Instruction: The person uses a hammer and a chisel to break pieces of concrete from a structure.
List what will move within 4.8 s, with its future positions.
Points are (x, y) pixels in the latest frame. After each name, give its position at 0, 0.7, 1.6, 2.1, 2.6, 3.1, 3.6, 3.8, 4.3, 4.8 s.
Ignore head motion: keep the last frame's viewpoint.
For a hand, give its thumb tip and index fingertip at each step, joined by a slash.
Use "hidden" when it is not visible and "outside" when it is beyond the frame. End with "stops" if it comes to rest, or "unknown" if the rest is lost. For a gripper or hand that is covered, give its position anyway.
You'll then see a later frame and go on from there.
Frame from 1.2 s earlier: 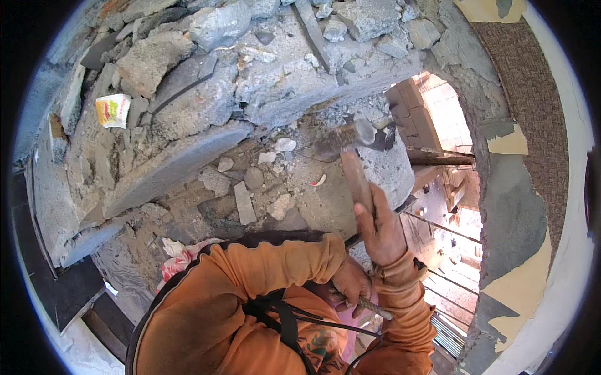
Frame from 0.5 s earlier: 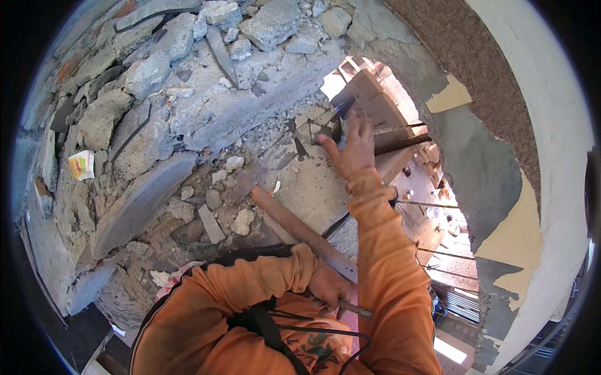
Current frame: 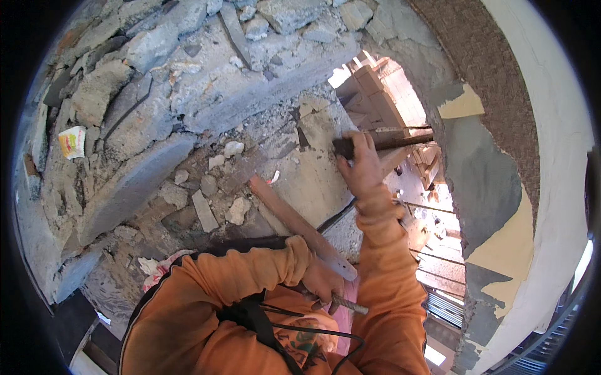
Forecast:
wooden-handled hammer: (286, 216) (286, 216) (280, 246) (268, 256) (369, 265) (338, 263) (336, 288) (338, 278) (330, 261) (328, 282)
steel chisel: (342, 301) (345, 305) (340, 217) (296, 229) (309, 164) (312, 252) (327, 243) (337, 204) (349, 200) (304, 169)
left hand: (324, 305)/(327, 312) (333, 309)/(336, 310) (351, 225)/(353, 217) (301, 228)/(311, 207) (312, 167)/(326, 168) (325, 248)/(323, 237) (340, 251)/(343, 242) (335, 230)/(341, 228) (320, 277)/(321, 272) (328, 274)/(333, 270)
right hand: (344, 163)/(347, 140) (358, 317)/(357, 298) (299, 283)/(298, 279) (278, 279)/(275, 275) (348, 307)/(344, 301) (335, 285)/(328, 288) (341, 268)/(337, 264) (351, 240)/(351, 229) (357, 221)/(356, 210) (319, 182)/(318, 181)

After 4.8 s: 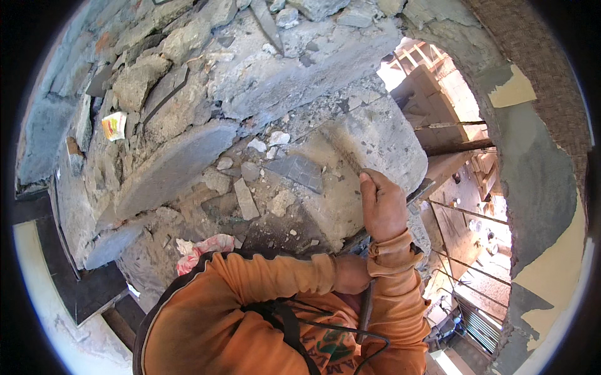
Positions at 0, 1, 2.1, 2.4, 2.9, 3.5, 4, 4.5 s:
wooden-handled hammer: (366, 286) (373, 265) (374, 251) (381, 262) (373, 250) (380, 242) (389, 255) (386, 254)
steel chisel: (351, 162) (352, 185) (356, 142) (359, 144) (350, 133) (356, 137) (348, 132) (361, 135)
left hand: (369, 278)/(375, 274) (347, 168)/(358, 175) (361, 137)/(364, 134) (362, 140)/(365, 137) (352, 128)/(358, 127) (358, 130)/(369, 132) stops
right hand: (365, 177)/(366, 176) (378, 256)/(389, 249) (392, 233)/(389, 233) (395, 243)/(392, 242) (382, 227)/(380, 226) (402, 230)/(397, 222) (409, 237)/(400, 237) (407, 231)/(393, 229)

